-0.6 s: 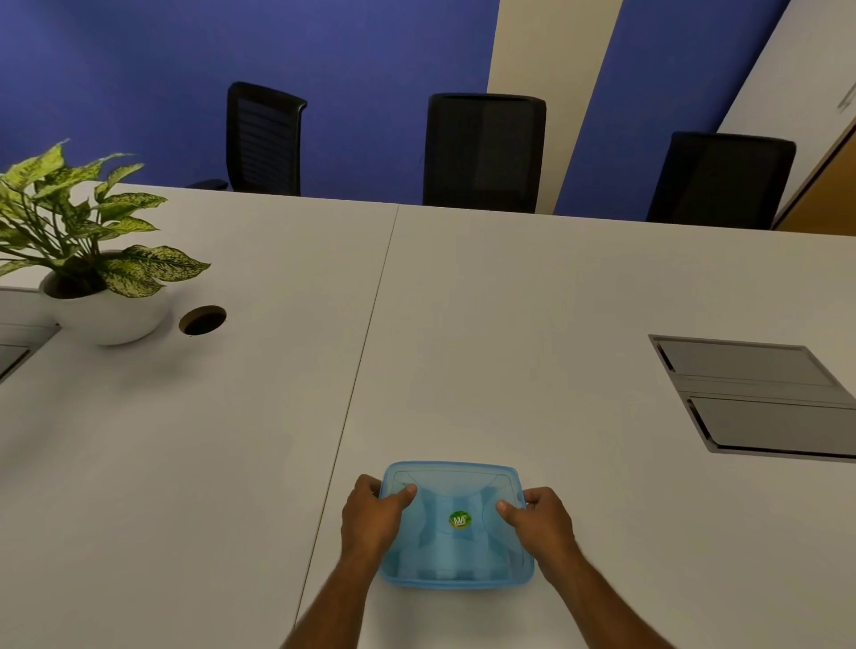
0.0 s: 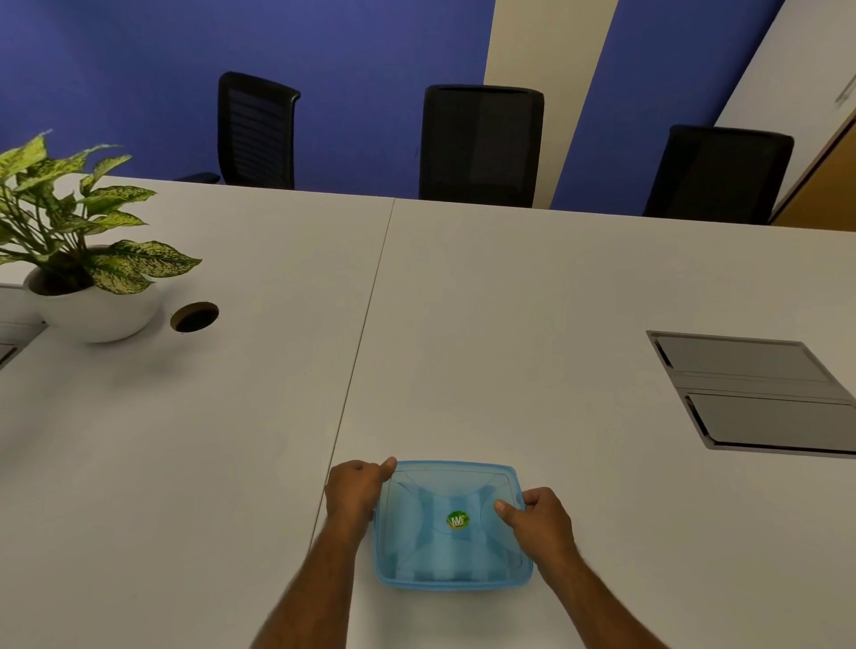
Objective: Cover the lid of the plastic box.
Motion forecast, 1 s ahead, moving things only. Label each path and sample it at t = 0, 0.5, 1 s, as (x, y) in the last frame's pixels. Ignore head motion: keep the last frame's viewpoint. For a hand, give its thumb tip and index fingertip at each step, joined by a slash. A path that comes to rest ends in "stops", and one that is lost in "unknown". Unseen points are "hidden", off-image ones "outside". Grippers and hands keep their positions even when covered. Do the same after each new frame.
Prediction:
left hand: (392, 462)/(381, 486) (393, 465)/(390, 483) (413, 580)/(383, 474)
right hand: (496, 505)/(512, 509) (497, 504)/(524, 490) (481, 554)/(523, 487)

